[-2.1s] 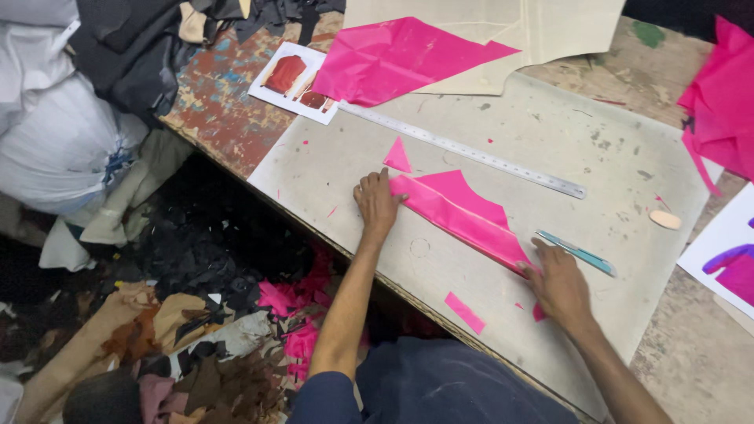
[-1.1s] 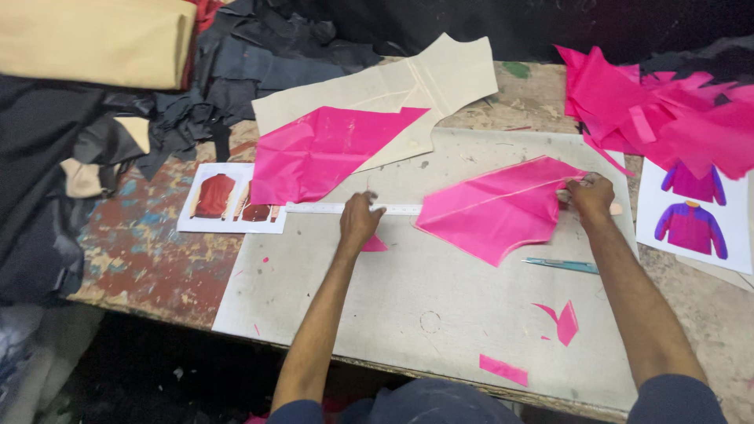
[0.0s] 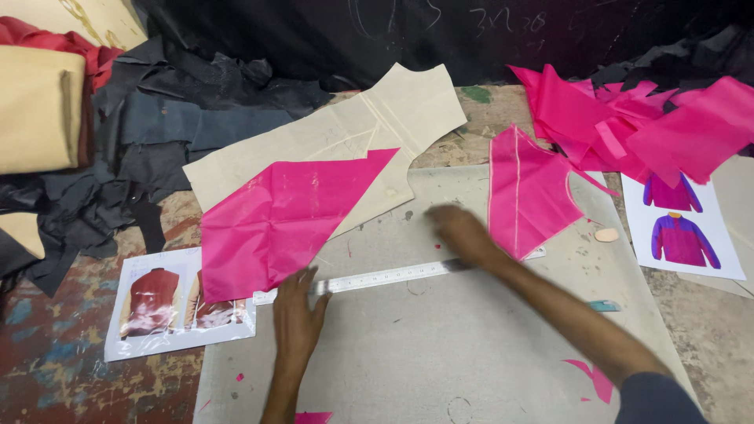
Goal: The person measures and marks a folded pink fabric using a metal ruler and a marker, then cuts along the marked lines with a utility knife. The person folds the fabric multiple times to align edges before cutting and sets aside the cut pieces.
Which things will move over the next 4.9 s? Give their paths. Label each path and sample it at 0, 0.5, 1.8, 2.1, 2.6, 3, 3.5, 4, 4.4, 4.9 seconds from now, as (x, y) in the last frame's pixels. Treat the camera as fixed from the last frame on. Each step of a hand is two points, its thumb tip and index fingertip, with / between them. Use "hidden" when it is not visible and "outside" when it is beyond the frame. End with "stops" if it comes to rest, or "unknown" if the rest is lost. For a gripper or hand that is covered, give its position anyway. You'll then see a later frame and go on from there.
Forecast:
larger plain pink fabric piece: (283, 221) (295, 215) (412, 321) (415, 328) (406, 322) (433, 354) (428, 353) (452, 352) (490, 322) (423, 402)
metal ruler: (398, 274) (417, 288) (482, 285) (482, 285) (482, 285) (381, 292) (418, 215) (398, 220) stops
left hand: (326, 295)/(310, 271) (328, 244)/(326, 243) (381, 366)/(378, 333) (372, 365)/(367, 334) (290, 300)/(292, 282) (296, 298)/(288, 284) (300, 270)/(292, 262) (415, 308)/(408, 289) (379, 279)/(380, 272) (317, 384)/(334, 385)
right hand: (439, 228)/(430, 212) (434, 295)/(429, 281) (526, 416)/(493, 383) (530, 370)/(514, 348) (436, 376)/(425, 328) outside/(462, 389) (497, 415)/(499, 367) (546, 398)/(552, 390) (595, 367)/(615, 362) outside

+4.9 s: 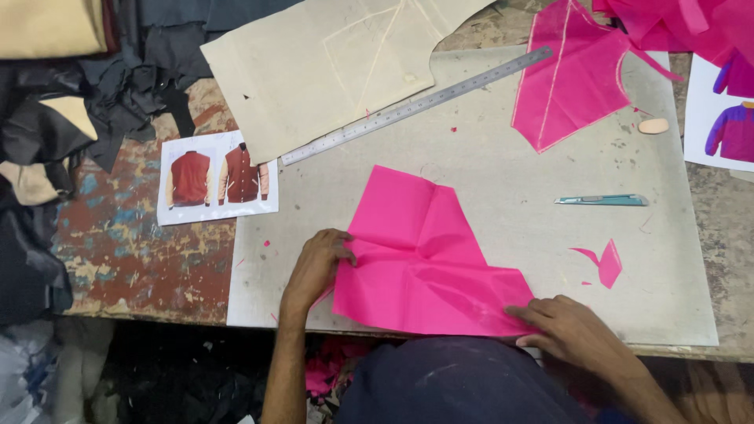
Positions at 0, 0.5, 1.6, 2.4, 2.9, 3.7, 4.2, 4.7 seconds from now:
pink fabric panel with chalk lines: (569, 77) (569, 77) (569, 77) (583, 53) (698, 168) (508, 251) (463, 232) (465, 230)
larger plain pink fabric piece: (422, 261) (429, 283) (496, 262) (444, 225) stops
left hand: (336, 258)/(350, 260) (381, 204)/(360, 197) (393, 180)/(386, 177) (480, 230)/(482, 217) (536, 234)/(533, 216) (406, 256)/(403, 238) (405, 198)/(390, 180) (407, 196)/(392, 177)
right hand: (525, 339)/(510, 306) (511, 318)/(518, 293) (557, 298)/(544, 268) (534, 160)/(529, 143) (728, 145)/(753, 125) (576, 256)/(575, 231) (529, 268)/(533, 247) (528, 268)/(534, 243)

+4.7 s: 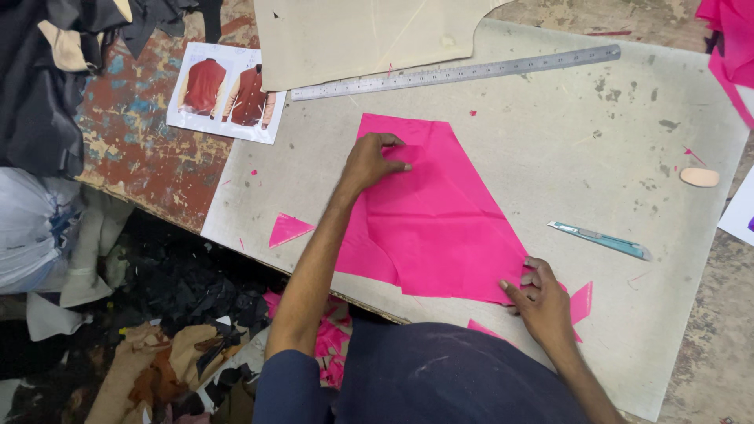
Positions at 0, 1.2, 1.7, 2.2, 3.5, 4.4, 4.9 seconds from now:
pink fabric panel with chalk lines: (442, 224) (447, 225) (457, 225) (456, 221) (453, 203) (446, 202) (444, 203)
left hand: (410, 169)/(403, 145) (444, 234)/(433, 206) (407, 189)/(395, 188) (404, 185)/(399, 171) (466, 216)/(469, 201) (476, 270)/(494, 211) (489, 277)/(509, 219)
right hand: (504, 282)/(523, 260) (496, 283)/(518, 251) (504, 311)/(501, 293) (514, 301)/(513, 283) (509, 300)/(509, 282) (507, 293)/(509, 276) (555, 275)/(552, 261)

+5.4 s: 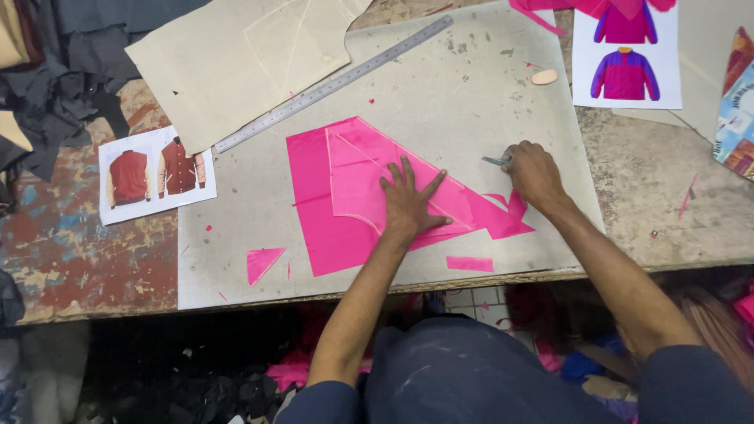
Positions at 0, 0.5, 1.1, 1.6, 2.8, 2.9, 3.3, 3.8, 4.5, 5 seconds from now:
pink fabric panel with chalk lines: (379, 183) (379, 183) (379, 183) (379, 183) (391, 189) (392, 189) (398, 186) (393, 187) stops
teal utility knife: (504, 161) (479, 202) (477, 209) hidden (470, 208) (471, 209) (476, 215) (479, 222) (485, 226) (486, 224)
left hand: (451, 224)/(442, 169) (460, 221)/(457, 174) (453, 223)/(452, 174) (446, 219)/(443, 167) (369, 184)/(370, 158) (374, 181)/(372, 157) (393, 182)/(373, 149) (394, 192)/(368, 147) (392, 207)/(370, 151) (386, 220)/(373, 150)
right hand: (506, 165)/(508, 160) (476, 205)/(482, 187) (473, 218)/(475, 201) (526, 247)/(512, 239) (461, 219)/(464, 200) (462, 220)/(465, 201) (468, 226)/(472, 209) (470, 234)/(473, 215) (474, 241)/(475, 221) (477, 241)/(479, 218)

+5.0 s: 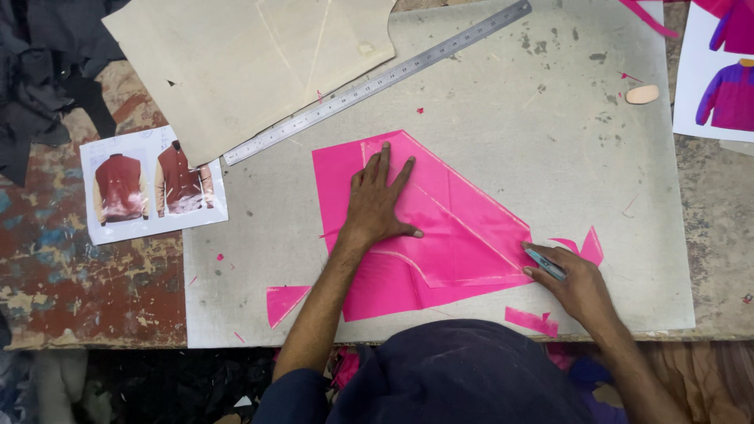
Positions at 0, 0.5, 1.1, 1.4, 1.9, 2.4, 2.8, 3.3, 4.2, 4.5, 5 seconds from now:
teal utility knife: (544, 263) (541, 253) (523, 243) (515, 242) (523, 233) (439, 256) (438, 252) (559, 237) (428, 240) (394, 225) (398, 216)
left hand: (421, 241)/(410, 158) (415, 226)/(412, 146) (418, 215)/(404, 165) (421, 244)/(398, 164) (414, 237)/(396, 158) (407, 233)/(399, 156) (406, 230)/(398, 155) (414, 234)/(399, 157) (395, 182)/(401, 150) (383, 191)/(406, 161) (408, 172)/(400, 153)
right hand: (526, 274)/(529, 246) (525, 264)/(528, 237) (511, 254)/(512, 226) (507, 253)/(500, 221) (539, 236)/(514, 225) (442, 263)/(422, 260) (444, 261)/(423, 259) (591, 229)/(544, 231) (434, 249)/(414, 235) (399, 230)/(383, 222) (407, 224)/(386, 217)

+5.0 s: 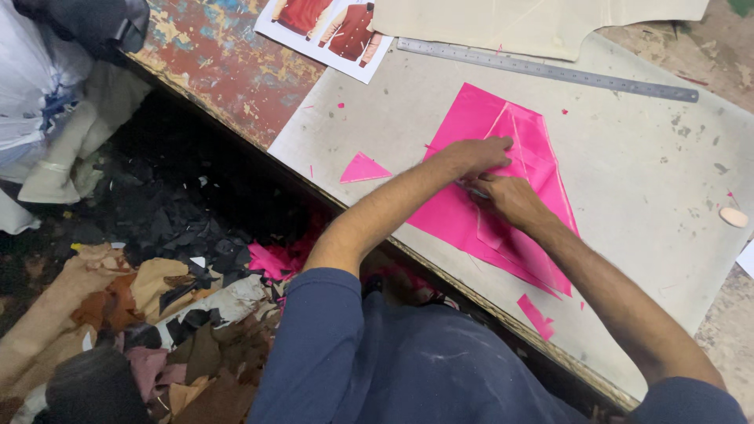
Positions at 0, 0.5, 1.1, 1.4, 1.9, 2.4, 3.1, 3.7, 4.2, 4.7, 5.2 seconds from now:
teal utility knife: (476, 190) (486, 213) (481, 287) (490, 280) (509, 260) (474, 255) (515, 244) (509, 246) (494, 218) (501, 160) (499, 161)
thin pink fabric strip: (533, 280) (533, 280) (533, 280) (533, 280) (493, 261) (531, 291) stops
left hand: (507, 164)/(509, 148) (506, 165)/(510, 149) (511, 169)/(518, 152) (508, 169)/(512, 150) (478, 184)/(496, 181) (529, 154)/(535, 154) (529, 142)/(531, 140) (523, 146)/(529, 143) (535, 136)/(526, 134) (543, 139)/(533, 144) (536, 145)/(531, 143)
right hand: (477, 201)/(466, 184) (486, 224)/(480, 208) (474, 283)/(482, 267) (482, 289)/(488, 271) (501, 267)/(514, 254) (466, 256)/(488, 248) (499, 241)/(526, 234) (495, 242)/(520, 238) (487, 221)/(505, 211) (494, 162)/(509, 153) (491, 162)/(503, 153)

